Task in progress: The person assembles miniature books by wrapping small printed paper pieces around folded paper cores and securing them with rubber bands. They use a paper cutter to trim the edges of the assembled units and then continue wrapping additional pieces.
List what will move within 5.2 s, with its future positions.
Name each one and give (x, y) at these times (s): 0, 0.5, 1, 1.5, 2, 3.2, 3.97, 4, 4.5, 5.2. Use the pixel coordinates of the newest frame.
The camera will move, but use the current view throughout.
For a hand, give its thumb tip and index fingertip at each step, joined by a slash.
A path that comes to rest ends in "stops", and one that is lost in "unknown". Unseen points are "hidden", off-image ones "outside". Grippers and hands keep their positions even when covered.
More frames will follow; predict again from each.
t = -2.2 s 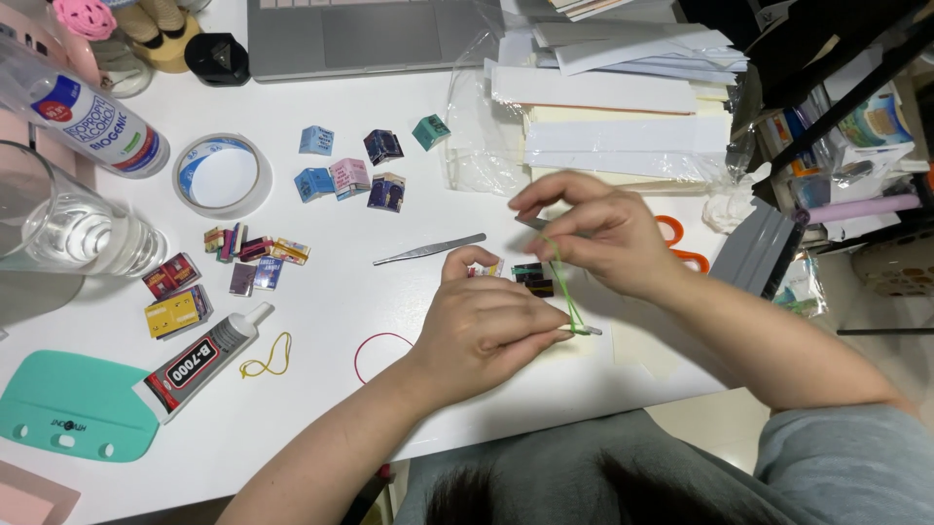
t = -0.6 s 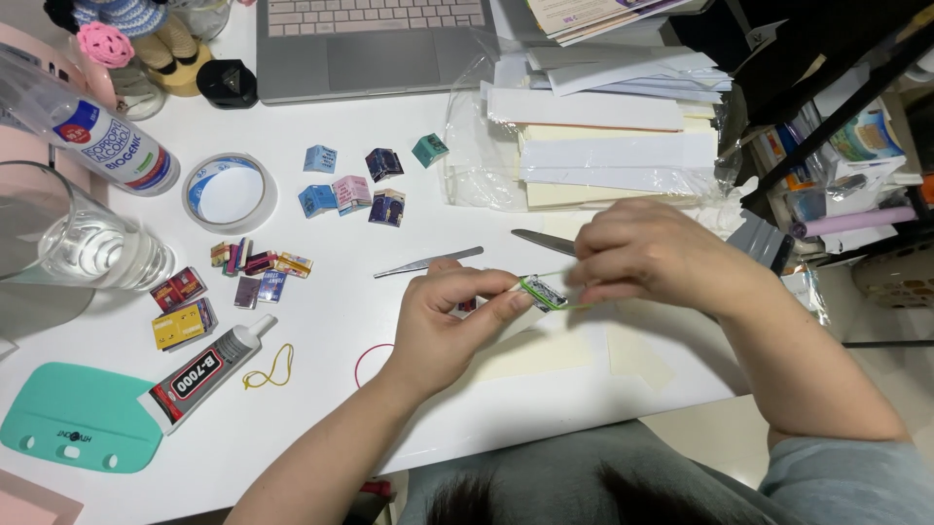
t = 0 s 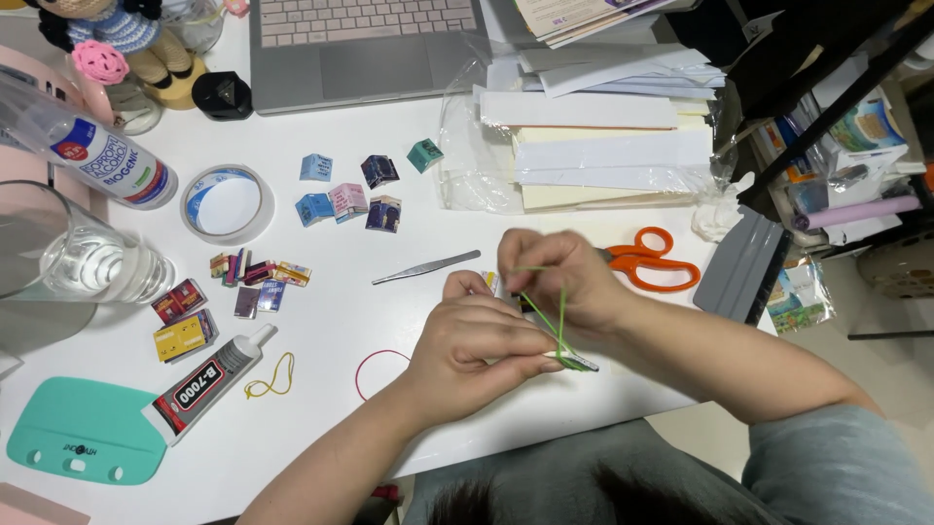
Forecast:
miniature book with long cream paper pages: (569, 359) (543, 307) (549, 311) (553, 330) (567, 344) (547, 327) (546, 370) (546, 367) (551, 364) (538, 357)
green rubber band: (556, 324) (550, 296) (546, 301) (545, 311) (559, 319) (556, 292) (560, 336) (560, 338) (573, 326) (567, 323)
left hand: (557, 360)/(560, 357) (537, 313)/(532, 298) (546, 316)/(540, 320) (544, 333)/(549, 329) (553, 346)/(556, 343) (543, 333)/(546, 324) (546, 350)/(548, 334) (546, 348)/(550, 334) (559, 330)/(560, 335) (549, 320)/(554, 318)
right hand: (547, 285)/(512, 291) (563, 346)/(533, 272) (549, 278)/(517, 280) (506, 292)/(520, 296) (583, 302)/(523, 298) (547, 237)/(552, 231) (582, 348)/(527, 318) (580, 343)/(530, 317) (600, 337)/(548, 311) (580, 312)/(549, 309)

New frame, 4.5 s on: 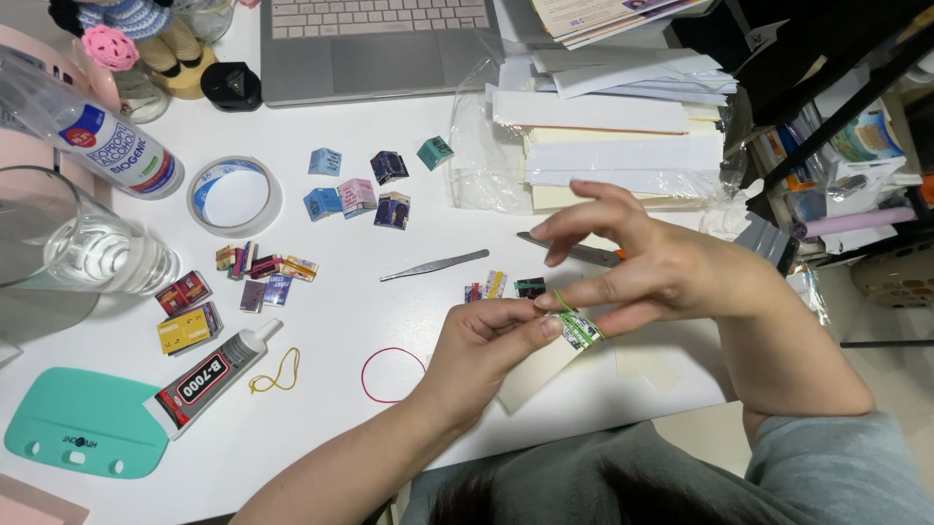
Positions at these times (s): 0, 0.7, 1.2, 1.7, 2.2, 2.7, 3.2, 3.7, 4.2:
miniature book with long cream paper pages: (549, 357) (536, 351) (529, 340) (532, 296) (539, 299) (541, 306) (533, 299) (528, 296) (522, 312)
green rubber band: (572, 319) (566, 317) (555, 303) (541, 284) (552, 296) (560, 304) (541, 283) (538, 278) (535, 274)
left hand: (557, 324)/(558, 329) (548, 314)/(553, 312) (542, 301)/(545, 299) (527, 292)/(526, 284) (540, 304)/(545, 298) (542, 309)/(545, 301) (531, 293)/(531, 285) (525, 287)/(522, 279) (519, 278)/(520, 270)
right hand: (600, 331)/(547, 303) (580, 305)/(549, 302) (569, 302)/(547, 282) (567, 284)/(543, 245) (557, 289)/(546, 292) (563, 293)/(543, 288) (554, 294)/(546, 275) (555, 292)/(547, 265) (561, 291)/(558, 287)

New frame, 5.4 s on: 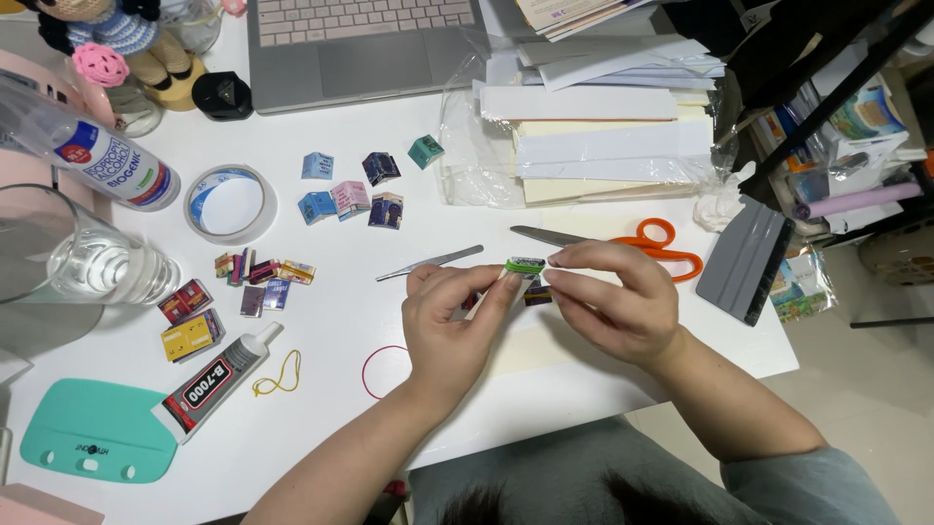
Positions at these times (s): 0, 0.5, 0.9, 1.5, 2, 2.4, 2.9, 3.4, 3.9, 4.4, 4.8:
miniature book with long cream paper pages: (518, 284) (529, 290) (538, 297) (550, 294) (545, 293) (529, 288) (472, 263) (475, 276) (385, 281) (387, 286) (398, 278)
green rubber band: (524, 268) (534, 283) (547, 291) (564, 289) (556, 288) (549, 279) (520, 284) (450, 295) (432, 294) (414, 293) hidden
left hand: (513, 280)/(507, 273) (525, 295)/(530, 295) (532, 306)/(539, 292) (542, 309)/(536, 273) (544, 307)/(532, 279) (522, 307)/(515, 272) (536, 320)/(524, 240) (467, 315)/(426, 235) (428, 325)/(375, 245) (421, 311)/(373, 252) (440, 314)/(389, 255)
right hand: (555, 286)/(551, 279) (542, 291)/(542, 287) (558, 291)/(556, 291) (580, 283)/(578, 286) (569, 287)/(568, 286) (546, 280)/(543, 264) (507, 276)/(503, 249) (477, 320)/(464, 247) (405, 316)/(398, 279) (411, 319)/(397, 284) (414, 306)/(399, 275)

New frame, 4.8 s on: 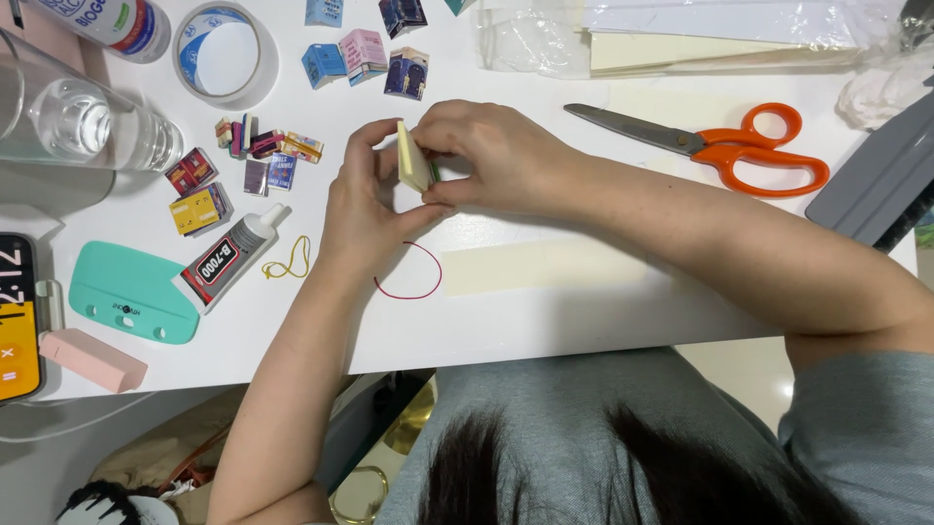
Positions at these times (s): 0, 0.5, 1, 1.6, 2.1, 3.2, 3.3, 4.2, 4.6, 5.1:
miniature book with long cream paper pages: (413, 160) (433, 148) (429, 157) (429, 159) (415, 147) (353, 97) (353, 90) (364, 115) (371, 99) (415, 210)
green rubber band: hidden hidden hidden hidden hidden (455, 193) (453, 189) (458, 195) (461, 197) (504, 292)
left hand: (462, 208)/(403, 129) (451, 203)/(407, 125) (452, 199)/(388, 102) (441, 205)/(374, 96) (455, 208)/(415, 118) (426, 139)/(353, 94) (447, 158)/(359, 89) (463, 197)/(372, 74) (454, 181)/(380, 59) (461, 253)/(467, 147)
right hand: (429, 197)/(413, 156) (454, 189)/(416, 149) (449, 197)/(435, 167) (445, 201)/(428, 166) (434, 211)/(422, 158) (458, 207)/(454, 181) (457, 200)/(449, 176) (474, 193)/(463, 192) (459, 196)/(460, 175) (514, 314)/(473, 239)

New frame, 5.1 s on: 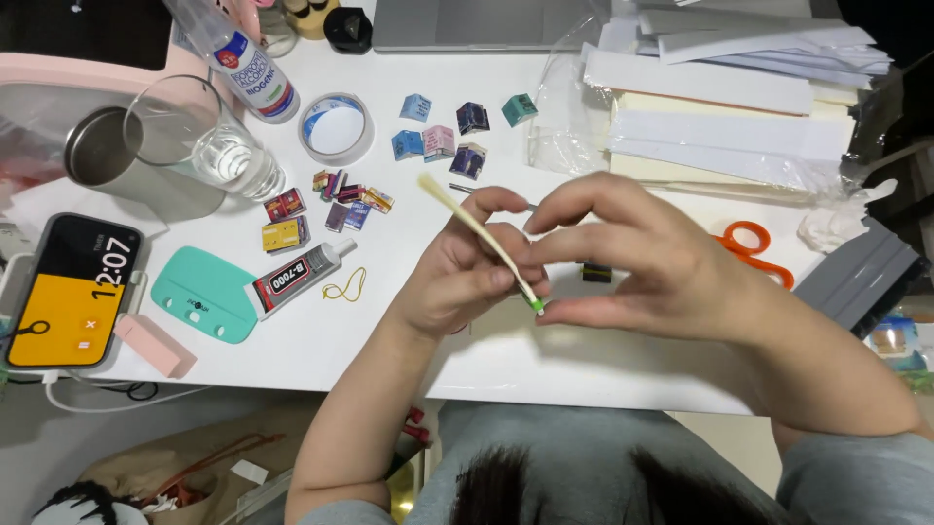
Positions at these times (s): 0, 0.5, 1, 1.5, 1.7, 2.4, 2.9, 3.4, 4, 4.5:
miniature book with long cream paper pages: (485, 241) (506, 308) (542, 283) (708, 359) (799, 410) outside outside outside outside outside
green rubber band: (537, 306) (566, 389) (612, 370) (652, 355) (735, 400) outside outside outside outside outside
left hand: (509, 278)/(521, 210) (537, 352)/(552, 272) (556, 318)/(534, 251) (682, 368)/(688, 330) (750, 456)/(769, 381) outside outside outside outside outside
right hand: (544, 320)/(527, 257) (571, 381)/(541, 363) (580, 325)/(577, 229) (761, 396)/(773, 334) (840, 439)/(873, 397) outside outside outside outside outside

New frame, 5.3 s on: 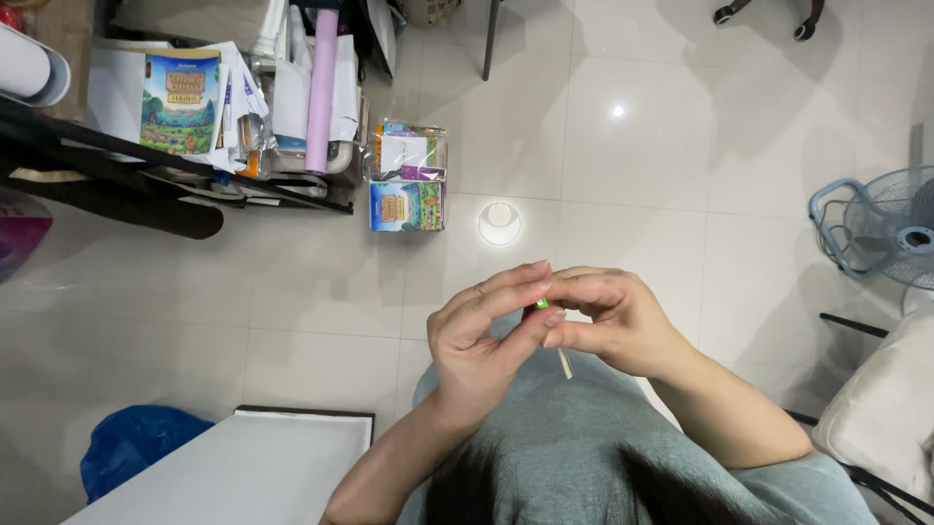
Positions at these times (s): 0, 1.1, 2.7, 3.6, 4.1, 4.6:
miniature book with long cream paper pages: (555, 335) (623, 49) outside outside outside outside
green rubber band: (543, 303) (612, 51) outside outside outside hidden
left hand: (564, 312)/(547, 283) (613, 67)/(605, 62) outside outside unknown
right hand: (535, 344)/(523, 297) (635, 53)/(639, 18) outside outside outside outside

